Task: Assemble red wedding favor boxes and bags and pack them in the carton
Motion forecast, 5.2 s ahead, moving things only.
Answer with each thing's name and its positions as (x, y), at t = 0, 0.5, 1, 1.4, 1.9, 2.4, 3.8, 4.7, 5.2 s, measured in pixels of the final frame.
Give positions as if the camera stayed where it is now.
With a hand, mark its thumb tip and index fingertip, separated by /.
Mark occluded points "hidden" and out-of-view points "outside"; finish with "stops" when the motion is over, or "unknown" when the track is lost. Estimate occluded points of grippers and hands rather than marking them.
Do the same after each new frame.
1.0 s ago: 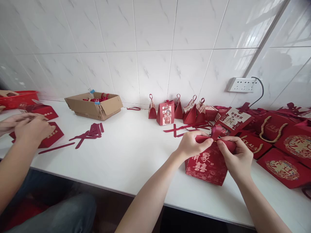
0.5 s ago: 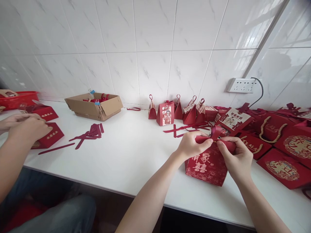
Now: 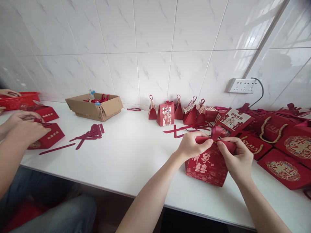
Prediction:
red floral favor box with double-happiness lettering: (207, 161) (208, 161) (207, 159) (208, 159) (210, 161) (210, 159) (198, 144) (220, 134) (214, 138)
left hand: (213, 141)/(212, 141) (213, 141)/(212, 141) (212, 140)/(211, 141) (209, 140)/(209, 141) (209, 140)/(208, 142) (208, 140)/(206, 143) (181, 119)/(187, 124) (197, 133)/(197, 135) (198, 133)/(198, 136)
right hand: (218, 143)/(220, 142) (218, 142)/(220, 143) (218, 141)/(219, 141) (218, 140)/(219, 142) (218, 142)/(218, 142) (218, 141)/(218, 142) (209, 138)/(203, 145) (221, 137)/(215, 138) (219, 133)/(210, 137)

